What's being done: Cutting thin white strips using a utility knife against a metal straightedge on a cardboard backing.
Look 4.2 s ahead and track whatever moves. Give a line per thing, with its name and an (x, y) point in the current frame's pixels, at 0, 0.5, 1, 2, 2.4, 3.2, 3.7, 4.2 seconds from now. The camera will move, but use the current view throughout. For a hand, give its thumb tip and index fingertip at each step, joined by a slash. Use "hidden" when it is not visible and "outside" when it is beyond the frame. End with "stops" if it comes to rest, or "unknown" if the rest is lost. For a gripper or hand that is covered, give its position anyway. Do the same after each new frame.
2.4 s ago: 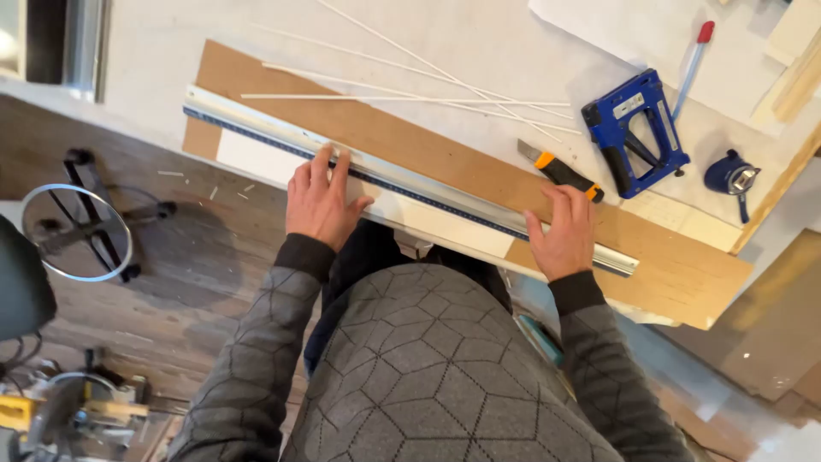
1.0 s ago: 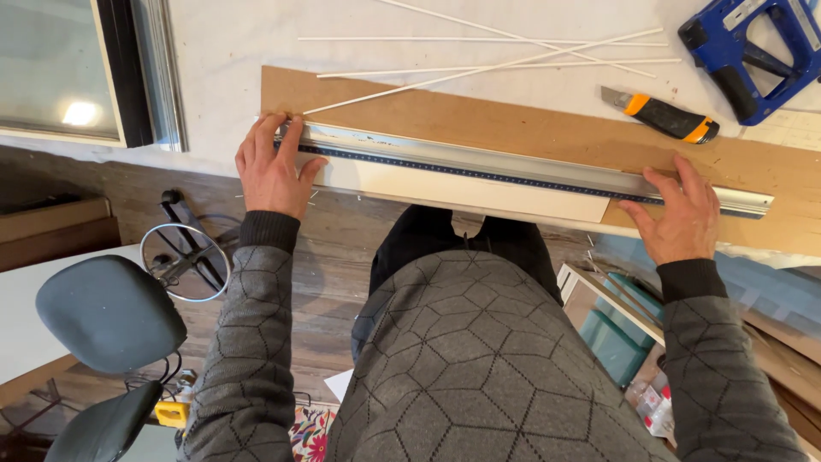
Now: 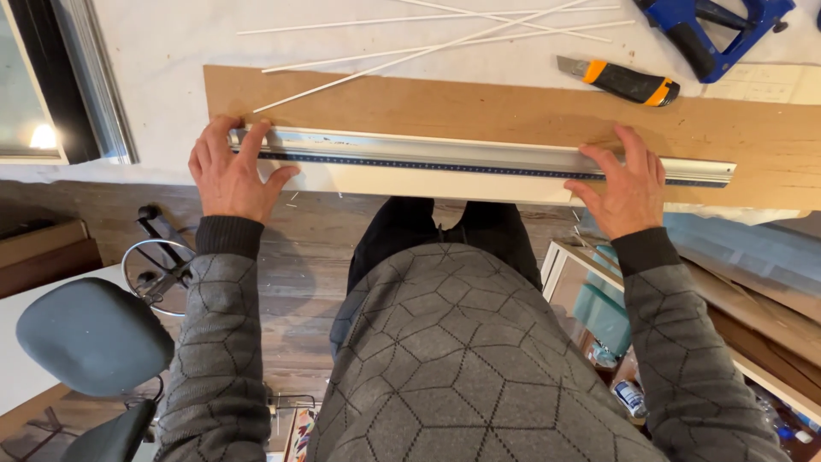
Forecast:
metal straightedge ruler: (477, 157) (479, 155) (477, 157) (494, 157) stops
left hand: (294, 173)/(265, 128) (294, 174)/(264, 127) (292, 172)/(265, 129) (262, 167)/(248, 129) (261, 167)/(248, 131) (269, 166)/(260, 141) (268, 164)/(260, 138) (249, 164)/(235, 126)
right hand: (567, 187)/(585, 150) (580, 185)/(597, 150) (580, 185)/(597, 151) (581, 184)/(599, 154) stops

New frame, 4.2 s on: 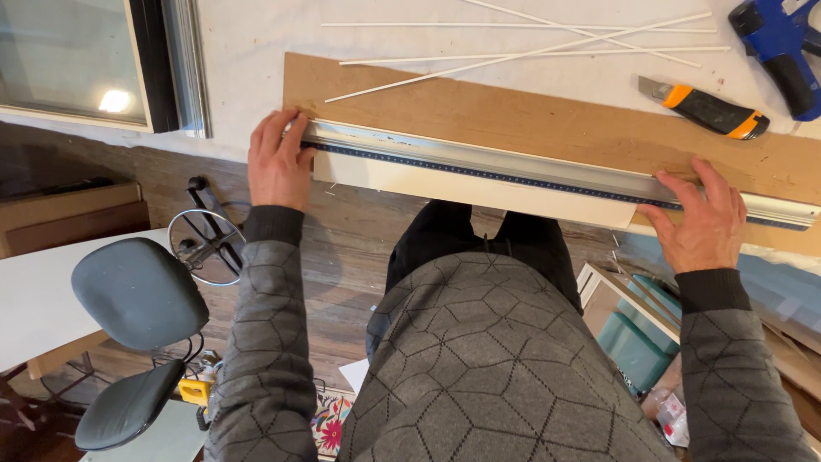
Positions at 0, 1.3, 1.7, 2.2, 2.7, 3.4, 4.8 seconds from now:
metal straightedge ruler: (549, 172) (544, 171) (512, 172) (514, 171) (516, 172) (520, 169) (446, 164)
left hand: (310, 154)/(304, 117) (316, 158)/(313, 132) (336, 169)/(313, 142) (336, 170)/(312, 139) (339, 170)/(316, 141) (343, 171)/(319, 135) (421, 163)/(355, 141)
right hand: (641, 210)/(665, 183) (637, 209)/(660, 179) (634, 213)/(657, 181) (636, 214)/(657, 182) (640, 215)/(649, 192) (650, 227)/(646, 182) (610, 223)/(584, 186)

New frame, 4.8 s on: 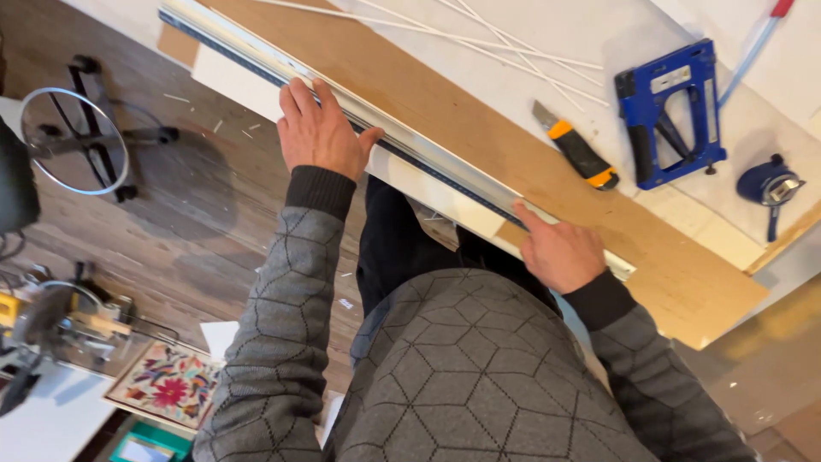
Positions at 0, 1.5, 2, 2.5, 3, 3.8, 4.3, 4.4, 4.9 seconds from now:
metal straightedge ruler: (404, 141) (367, 144) (364, 142) (366, 142) (371, 141) (397, 148) (404, 150) (402, 152) (388, 152)
orange and black utility knife: (577, 149) (298, 48) (259, 46) (273, 59) (371, 112) (539, 205) (593, 222) (586, 207) (326, 78)
left hand: (378, 132)/(316, 82) (389, 157)/(292, 99) (389, 155)/(292, 101) (387, 151)/(293, 95) (385, 144)/(288, 90) (391, 148)/(293, 93) stops
right hand: (530, 243)/(519, 204) (291, 73)/(258, 36) (260, 65)/(229, 33) (277, 81)/(248, 50) (374, 135)/(348, 102) (541, 224)/(517, 197) (595, 247)/(574, 215) (583, 232)/(569, 200) (323, 101)/(297, 70)

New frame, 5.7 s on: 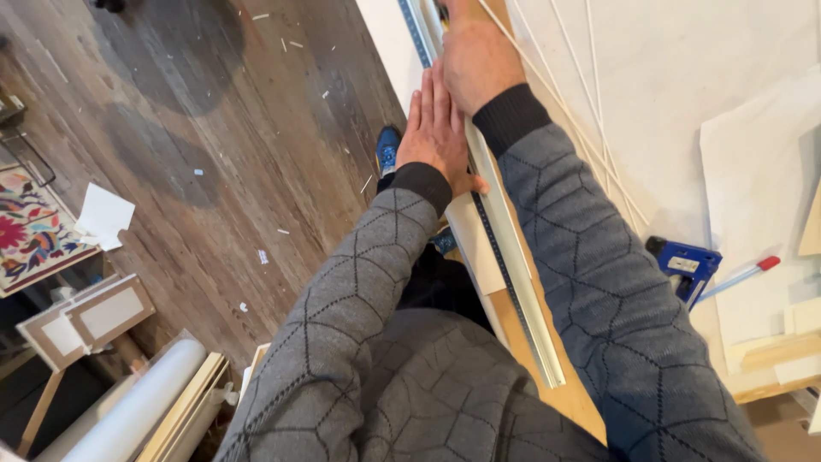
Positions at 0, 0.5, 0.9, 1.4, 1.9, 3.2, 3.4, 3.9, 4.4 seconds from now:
metal straightedge ruler: (478, 173) (486, 183) (492, 189) (497, 194) (486, 177) (496, 187) (493, 188) (493, 182) (472, 153)
orange and black utility knife: (444, 13) (510, 184) (550, 298) (581, 339) (486, 64) (531, 237) (550, 297) (574, 305) (560, 214)
thin white strip: hidden hidden hidden hidden hidden hidden hidden (504, 167) (503, 105)
left hand: (489, 188)/(449, 76) (488, 180)/(450, 68) (491, 181)/(454, 75) (492, 183)/(453, 72) (491, 189)/(452, 77) (491, 185)/(453, 69) (490, 181)/(454, 66) (491, 172)/(457, 52) (485, 173)/(446, 50)
right hand: (445, 39)/(443, 1) (515, 214)/(515, 181) (555, 327)/(555, 291) (580, 369)/(589, 335) (486, 95)/(494, 49) (539, 265)/(539, 231) (562, 327)/(558, 292) (578, 339)/(588, 304) (544, 246)/(554, 211)

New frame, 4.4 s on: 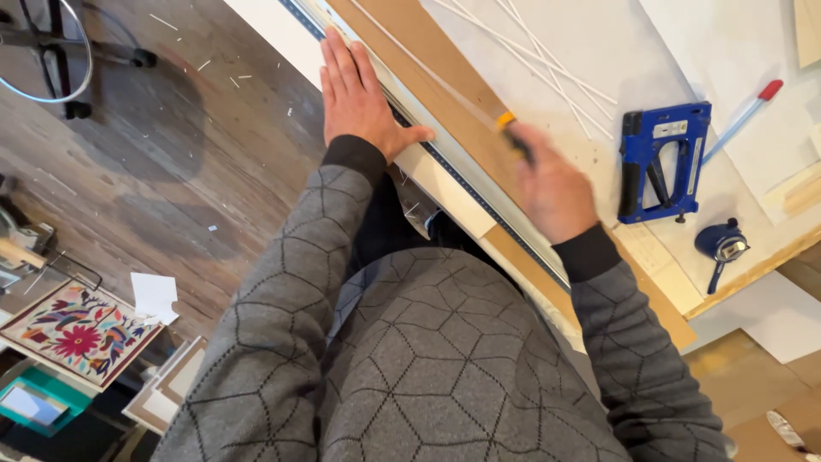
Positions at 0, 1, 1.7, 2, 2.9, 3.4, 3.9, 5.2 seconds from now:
metal straightedge ruler: (413, 121) (470, 167) (481, 165) (480, 165) (482, 165) (478, 164) (475, 162) (493, 176)
orange and black utility knife: (517, 140) (628, 218) stops
thin white strip: (421, 64) (510, 49) (530, 49) stops
left hand: (434, 133)/(347, 39) (438, 82)/outside (285, 14)/outside (284, 5)/outside (284, 4)/outside (284, 6)/outside (288, 1)/outside (292, 8)/outside
right hand: (512, 175)/(505, 138) (566, 240)/(587, 231) (529, 256)/(563, 246) stops

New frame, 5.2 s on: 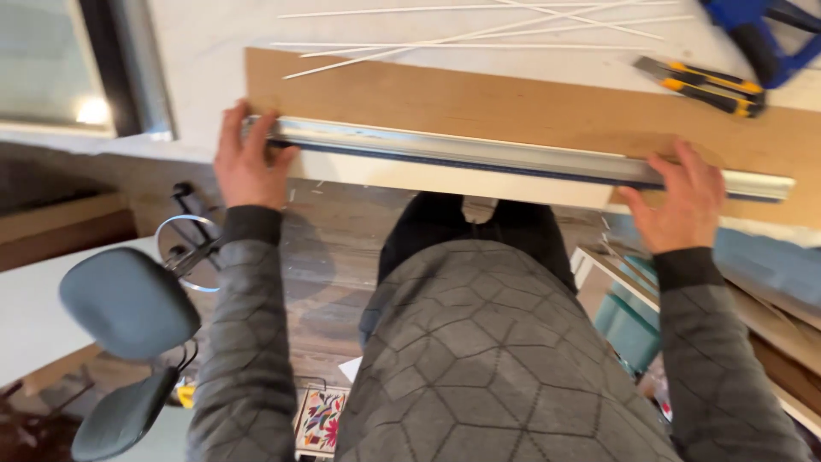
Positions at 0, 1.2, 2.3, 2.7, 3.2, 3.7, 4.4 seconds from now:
metal straightedge ruler: (516, 157) (509, 156) (509, 156) (511, 156) (507, 157) (508, 157) (489, 158)
left hand: (290, 156)/(269, 116) (293, 157)/(269, 116) (292, 157)/(269, 118) (294, 156)/(269, 118) (292, 155)/(286, 135) (372, 162)/(363, 139) (420, 170)/(365, 130)
right hand: (619, 194)/(651, 167) (625, 197)/(653, 168) (621, 196)/(652, 169) (623, 196)/(653, 168) (621, 193)/(651, 166) (635, 194)/(667, 161) (647, 208)/(668, 170)

